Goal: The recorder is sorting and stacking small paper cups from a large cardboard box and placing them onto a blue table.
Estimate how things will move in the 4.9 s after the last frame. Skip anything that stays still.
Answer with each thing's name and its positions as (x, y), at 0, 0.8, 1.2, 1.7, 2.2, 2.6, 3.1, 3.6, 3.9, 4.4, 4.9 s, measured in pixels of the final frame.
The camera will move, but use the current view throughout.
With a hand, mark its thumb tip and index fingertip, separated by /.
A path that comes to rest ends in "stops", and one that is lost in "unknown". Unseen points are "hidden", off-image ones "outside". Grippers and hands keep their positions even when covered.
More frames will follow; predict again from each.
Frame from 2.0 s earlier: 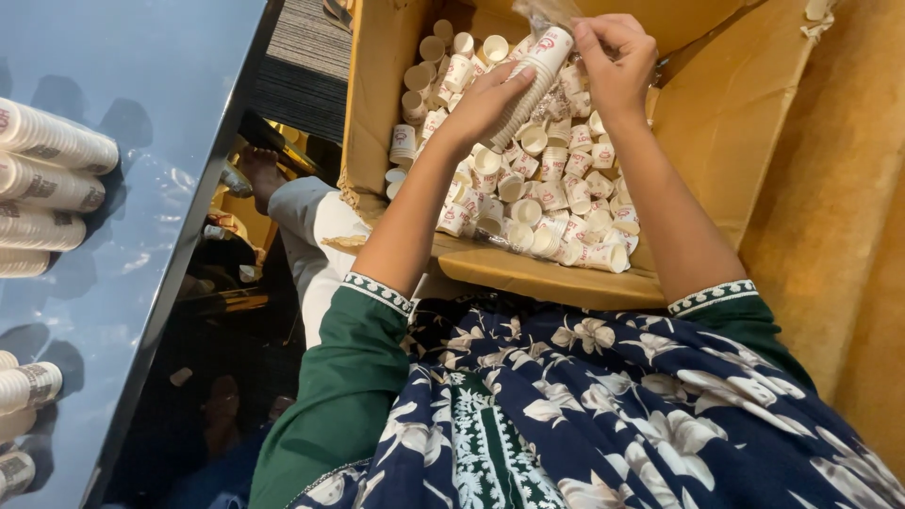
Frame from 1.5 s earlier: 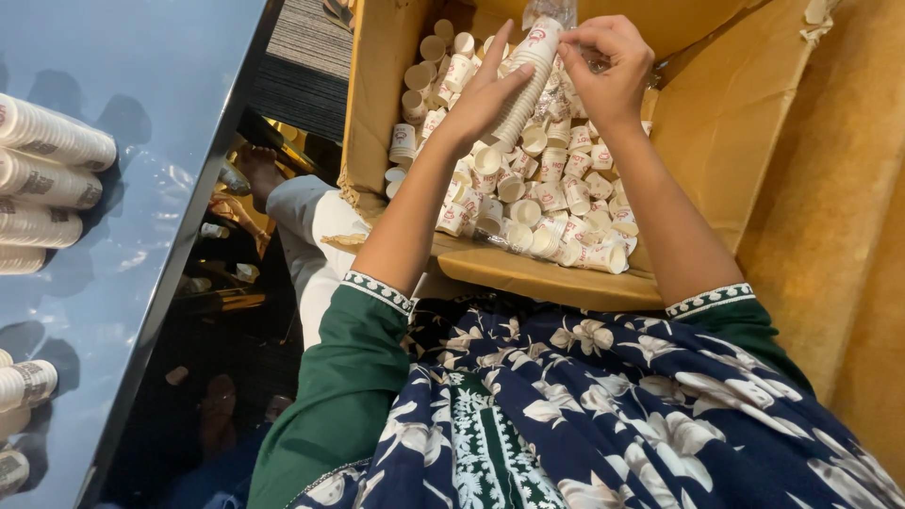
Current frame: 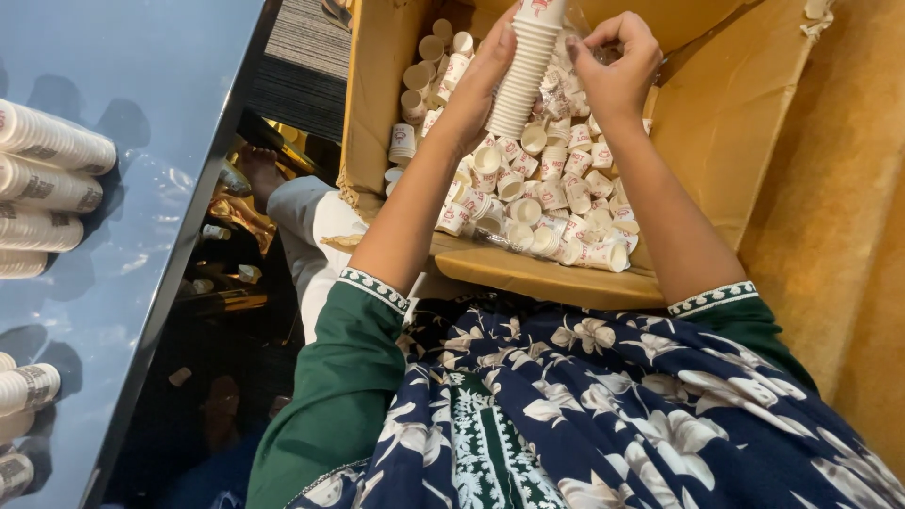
tall stack of paper cups: (525, 65) (533, 118) (550, 94) (542, 87) (538, 93) (539, 92) (525, 78) (504, 64) (507, 56) (547, 34) (542, 41)
clear plastic sleeve: (564, 64) (573, 30) (571, 29) (567, 70) (568, 33) (568, 32) (547, 21) (511, 20) (513, 28) (543, 29) (528, 33)
left hand: (507, 32)/(531, 9) (544, 80)/(544, 106) (547, 65)/(572, 74) (537, 53)/(560, 69) (543, 65)/(548, 97) (549, 66)/(548, 97) (524, 49)/(536, 68) (481, 35)/(504, 51) (485, 33)/(505, 40) (540, 63)/(519, 29) (533, 54)/(505, 47)
right hand: (574, 40)/(594, 45) (586, 43)/(595, 46) (591, 30)/(611, 35) (571, 40)/(583, 42) (586, 23)/(589, 23) (593, 38)/(590, 26) (543, 67)/(544, 47) (501, 131)/(516, 46) (508, 116)/(524, 36) (571, 66)/(567, 18) (570, 53)/(564, 36)

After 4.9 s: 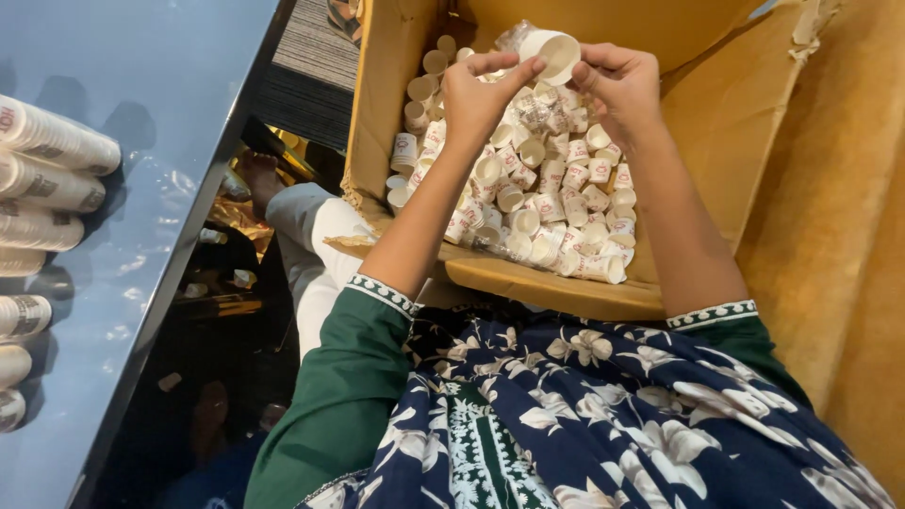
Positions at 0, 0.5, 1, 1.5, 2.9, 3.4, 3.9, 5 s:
tall stack of paper cups: (549, 55) (540, 74) (518, 103) (533, 112) (546, 95) (551, 87) (542, 97) (550, 88)
clear plastic sleeve: (534, 47) (540, 77) (518, 99) (533, 105) (541, 90) (538, 76) (536, 94) (547, 86)
left hand: (540, 67)/(512, 60) (527, 69)/(513, 76) (504, 99)/(487, 73) (521, 97)/(513, 60) (519, 67)/(531, 57) (499, 80)/(491, 25) (511, 80)/(504, 73) (534, 93)/(530, 84)
right hand: (576, 67)/(569, 50) (566, 71)/(565, 68) (537, 105)/(536, 84) (556, 117)/(552, 86) (542, 143)/(552, 79) (555, 135)/(564, 83) (547, 141)/(546, 89) (539, 129)/(555, 79)

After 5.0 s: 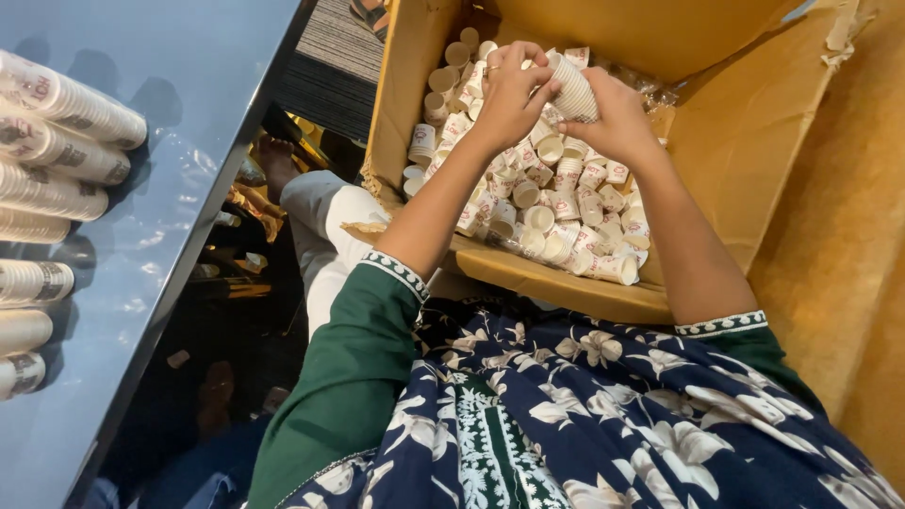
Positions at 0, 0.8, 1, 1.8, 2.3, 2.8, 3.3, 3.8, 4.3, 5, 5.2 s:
tall stack of paper cups: (570, 88) (471, 36) (466, 35) (43, 198) (47, 118) stops
clear plastic sleeve: (567, 85) (471, 36) (466, 35) (43, 198) (47, 118) stops
small paper cup: hidden hidden hidden hidden hidden hidden hidden hidden hidden (539, 147) (560, 125)
left hand: (555, 91)/(551, 81) (483, 29)/(481, 32) (476, 33)/(445, 11) (108, 186)/(37, 213) (154, 139)/(78, 191) unknown
right hand: (557, 127)/(576, 79) (523, 163)/(525, 139) (481, 259)/(471, 240) (502, 251)/(488, 233) (498, 255)/(483, 243) (495, 272)/(485, 260) (519, 204)/(522, 187) (556, 169)/(561, 151) (523, 31)/(522, 18) (542, 165)/(536, 123) (550, 149)/(552, 113)

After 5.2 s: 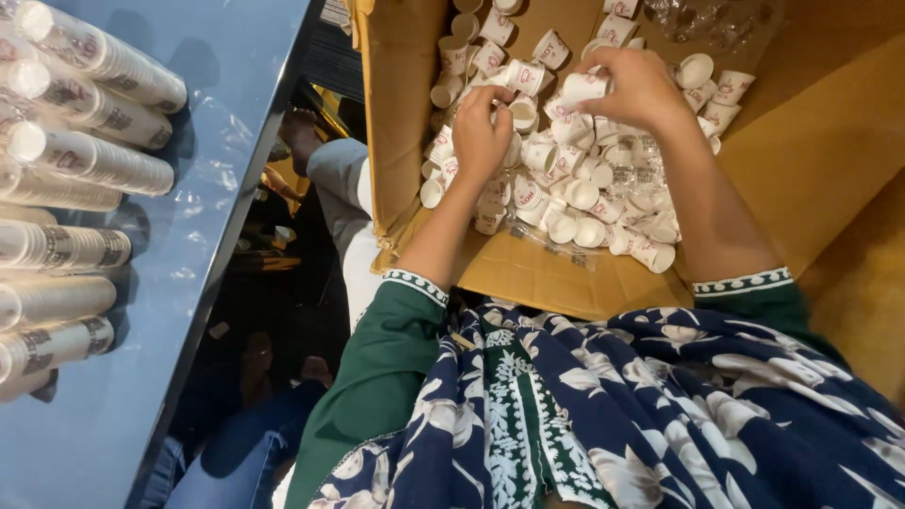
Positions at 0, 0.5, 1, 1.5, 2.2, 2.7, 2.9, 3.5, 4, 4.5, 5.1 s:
short stack of paper cups: (495, 107) (500, 80) (470, 63) (485, 79) (532, 84) (518, 65) (514, 52) (514, 49) (520, 54) (533, 53) (528, 55)
small paper cup: (583, 91) (512, 75) hidden hidden hidden hidden hidden hidden hidden hidden hidden
small paper cup: hidden hidden hidden (557, 120) (549, 78) hidden hidden hidden hidden hidden hidden
small paper cup: hidden hidden hidden hidden hidden hidden hidden hidden (602, 47) (550, 49) hidden
left hand: (506, 110)/(508, 100) (503, 73)/(508, 79) (475, 59)/(457, 42) (493, 67)/(479, 68) (516, 63)/(522, 75) (520, 44)/(497, 35) (517, 34)/(496, 25) (514, 26)/(506, 31) (516, 26)/(518, 31) (521, 24)/(527, 40) (516, 40)/(520, 36)
right hand: (573, 117)/(574, 78) (522, 79)/(530, 55) (426, 126)/(430, 94) (557, 130)/(549, 111) (566, 63)/(574, 35) (551, 35)/(542, 40) (531, 103)/(538, 102) (569, 111)/(578, 84) (604, 47)/(623, 8) (561, 57)/(561, 22) (574, 101)/(577, 88)

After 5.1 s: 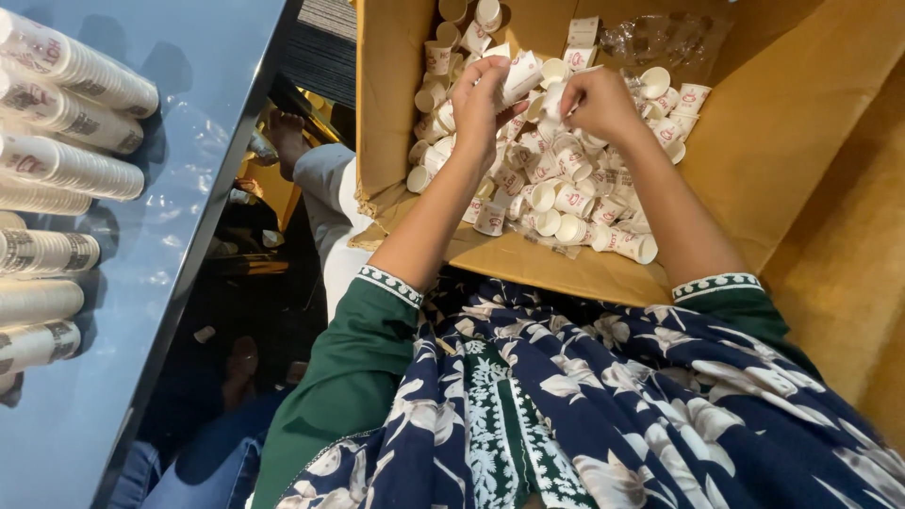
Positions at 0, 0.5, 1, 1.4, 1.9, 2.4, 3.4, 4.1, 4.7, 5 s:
short stack of paper cups: (515, 79) (515, 61) (484, 57) (487, 56) (536, 73) (532, 55) (549, 55) (543, 58) (537, 55) (542, 63)
few nested paper cups: hidden hidden hidden hidden (613, 11) (598, 33) hidden hidden hidden hidden
small paper cup: hidden hidden hidden hidden hidden hidden hidden hidden (570, 131) (584, 147)
left hand: (503, 65)/(507, 61) (500, 47)/(506, 43) (464, 38)/(468, 41) (470, 39)/(473, 41) (524, 48)/(528, 56) (529, 45)/(523, 36) (556, 60)/(550, 44) (552, 58)/(543, 46) (543, 55)/(536, 42) (545, 53)/(542, 45)
right hand: (561, 123)/(564, 110) (574, 65)/(573, 48) (510, 121)/(501, 92) (573, 98)/(561, 79) (595, 18)/(613, 3) (580, 40)/(585, 35) (622, 103)/(644, 59) (586, 117)/(586, 88) (576, 146)/(580, 109) (602, 116)/(601, 91)

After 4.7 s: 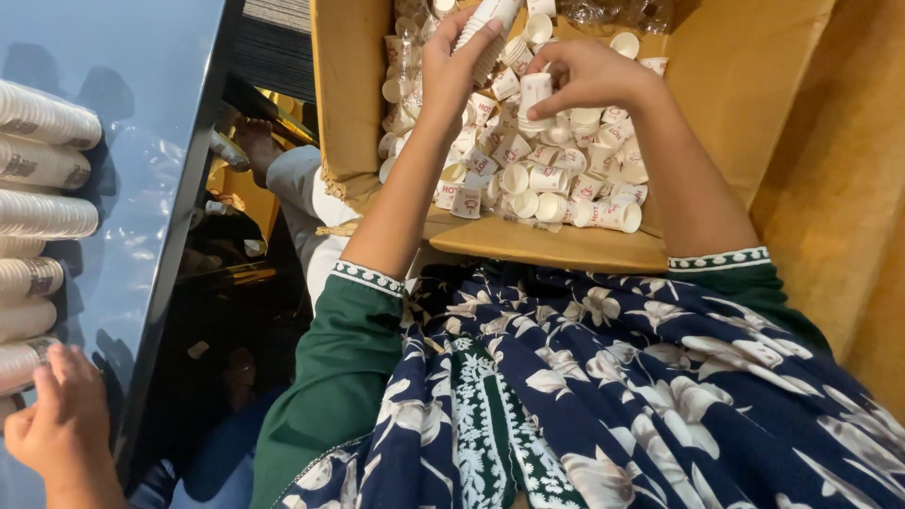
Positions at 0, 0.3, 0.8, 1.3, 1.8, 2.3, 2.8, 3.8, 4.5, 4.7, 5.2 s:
short stack of paper cups: (489, 24) (495, 33) (479, 24) (492, 34) (517, 59) (419, 31) (427, 2) (514, 62) hidden hidden hidden
small paper cup: (536, 102) (552, 117) hidden hidden hidden hidden hidden hidden hidden hidden hidden
small paper cup: hidden hidden hidden (575, 4) (535, 38) hidden hidden hidden hidden hidden hidden
crumpled clear plastic sleeve: (617, 13) (617, 13) (617, 13) (617, 13) (617, 13) outside hidden hidden hidden (651, 124) (653, 127)
left hand: (495, 24)/(487, 10) (496, 22)/(494, 12) (483, 5)/outside (490, 21)/(492, 14) (519, 42)/(510, 35) (428, 14)/(416, 15) outside (524, 79)/(504, 52) (500, 105)/(496, 90) (496, 94)/(494, 78) (482, 46)/(481, 37)
right hand: (543, 117)/(543, 77) (566, 82)/(563, 55) (516, 131)/(517, 115) (576, 23)/(575, 8) (540, 44)/(520, 10) (605, 26)/(606, 14) outside (616, 94)/(599, 77) (623, 132)/(601, 132) (622, 136)/(604, 140) (630, 124)/(621, 134)

